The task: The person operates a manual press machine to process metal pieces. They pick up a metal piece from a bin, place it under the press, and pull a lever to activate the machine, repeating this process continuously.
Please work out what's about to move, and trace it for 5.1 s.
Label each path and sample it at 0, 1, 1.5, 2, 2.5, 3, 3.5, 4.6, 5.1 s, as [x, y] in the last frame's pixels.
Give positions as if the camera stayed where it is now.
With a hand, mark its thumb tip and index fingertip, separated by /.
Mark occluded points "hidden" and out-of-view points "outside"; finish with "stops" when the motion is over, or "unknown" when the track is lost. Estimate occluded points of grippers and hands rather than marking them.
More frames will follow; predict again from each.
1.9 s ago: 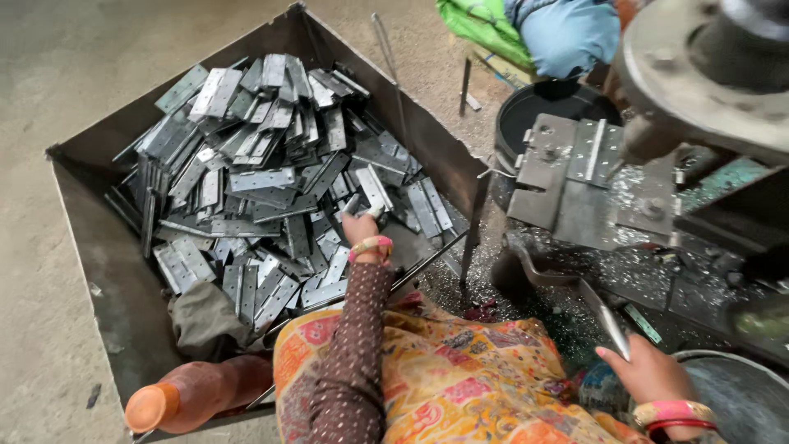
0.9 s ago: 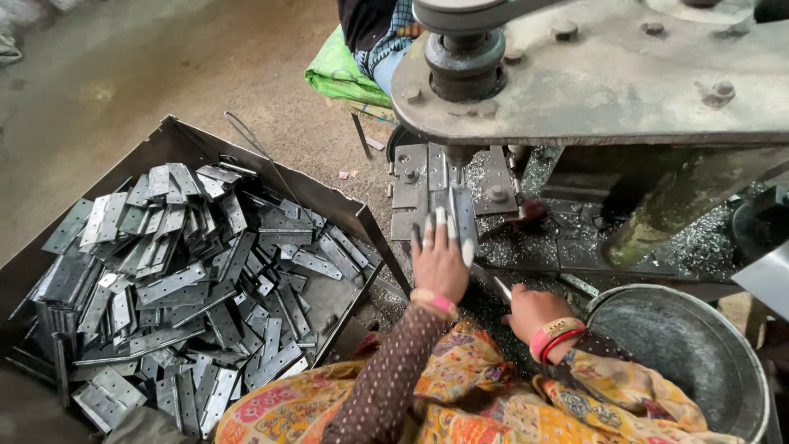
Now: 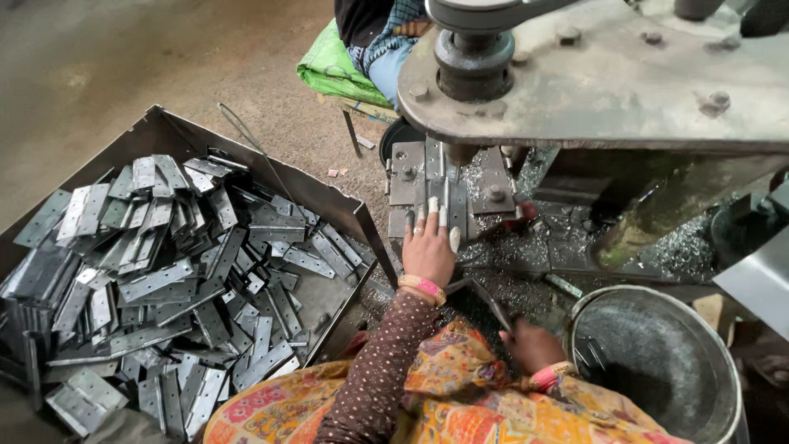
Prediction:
bent metal press lever: [488, 301] [494, 285] [496, 284] [495, 289] [493, 278] [493, 284] [488, 301] [490, 293] [494, 290]
steel butt hinge: [446, 205] [446, 176] [446, 170] [444, 169] [458, 208] [441, 223] [448, 206] [451, 170] [454, 159]
left hand: [451, 235]/[441, 214] [454, 214]/[448, 212] [449, 205]/[440, 209] [444, 207]/[441, 205] [457, 236]/[450, 222] [436, 254]/[418, 230] [455, 230]/[445, 224] [456, 218]/[452, 214] [450, 203]/[448, 204]
right hand: [504, 328]/[521, 326] [503, 321]/[524, 313] [504, 318]/[524, 310] [501, 318]/[524, 309] [504, 286]/[541, 257] [496, 304]/[521, 280] [505, 331]/[521, 326] stops

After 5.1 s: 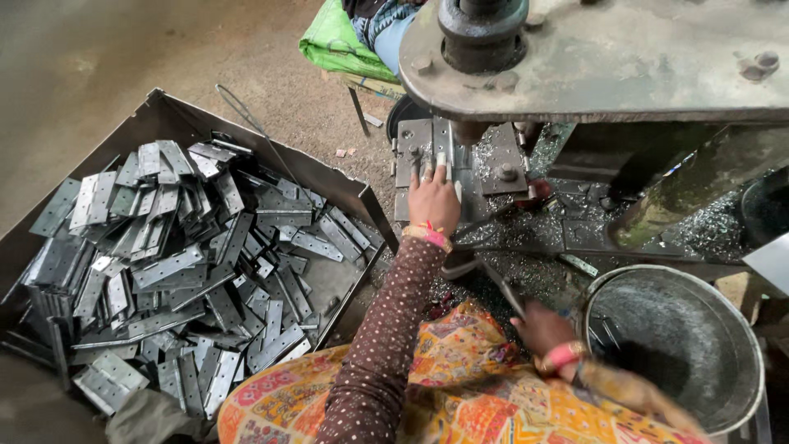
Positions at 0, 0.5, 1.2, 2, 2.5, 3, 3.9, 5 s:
bent metal press lever: [496, 279] [511, 270] [527, 273] [497, 278] [503, 277] [509, 271] [503, 294] [503, 290]
steel butt hinge: hidden hidden [241, 240] [409, 201] [459, 206] [458, 193] [457, 182] [454, 154]
left hand: [449, 192]/[447, 192] [318, 242]/[314, 237] [273, 254]/[251, 237] [432, 245]/[418, 213] [468, 238]/[453, 228] [463, 233]/[456, 222] [464, 217]/[454, 202] [450, 191]/[449, 194]
right hand: [511, 317]/[528, 310] [536, 316]/[559, 308] [545, 320]/[566, 310] [514, 323]/[534, 313] [514, 316]/[537, 303] [517, 307]/[537, 296] [518, 331]/[537, 329] [518, 326]/[539, 327]

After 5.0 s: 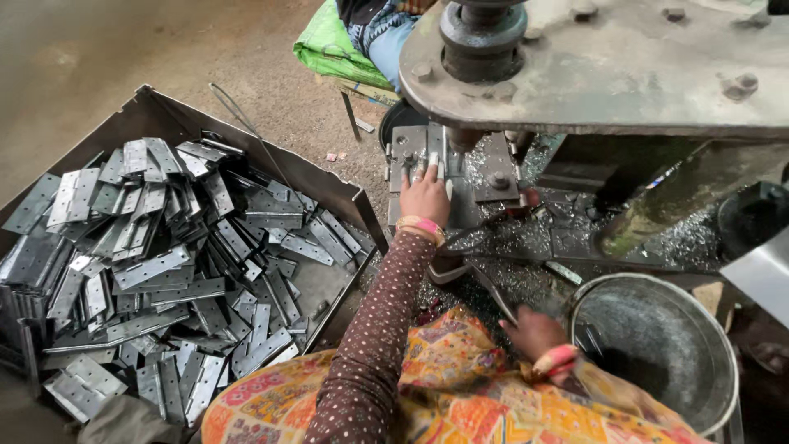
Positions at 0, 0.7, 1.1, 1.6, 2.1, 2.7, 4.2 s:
bent metal press lever: [488, 286] [483, 287] [492, 269] [490, 268] [488, 269] [492, 278] [488, 295]
steel butt hinge: [445, 150] [438, 153] [456, 204] [414, 205] [451, 205] [450, 196] [447, 171]
left hand: [440, 187]/[439, 190] [432, 191]/[432, 192] [452, 246]/[449, 225] [459, 198]/[447, 180] [455, 241]/[440, 226] [454, 221]/[444, 210] [454, 209]/[444, 211]
right hand: [502, 322]/[522, 323] [495, 320]/[512, 322] [491, 288]/[520, 283] [493, 292]/[520, 285] [498, 302]/[517, 288] [500, 315]/[519, 300] [496, 324]/[514, 324]

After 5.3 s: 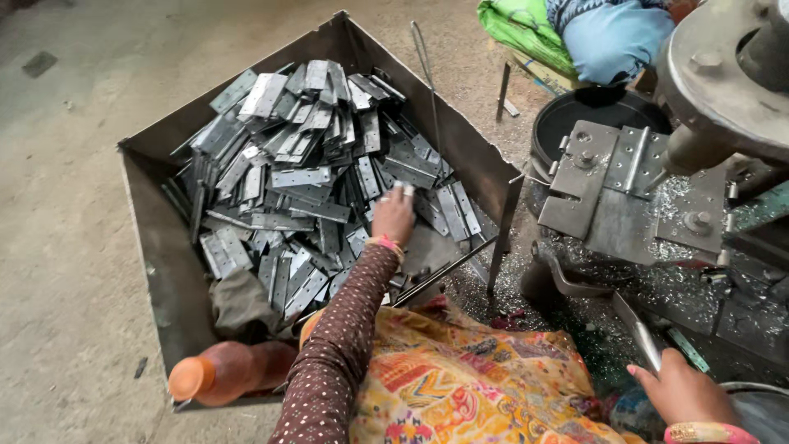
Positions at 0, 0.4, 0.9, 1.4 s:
bent metal press lever: [624, 312] [632, 318] [608, 309] [610, 323]
steel butt hinge: [408, 171] [411, 166] [428, 209] [600, 229]
left hand: [407, 205]/[408, 186] [411, 190]/[422, 171] [420, 222]/[421, 208] [577, 242]/[568, 201]
right hand: [634, 369]/[669, 371] [640, 375]/[676, 378] [616, 364]/[646, 363] [611, 371]/[642, 371]

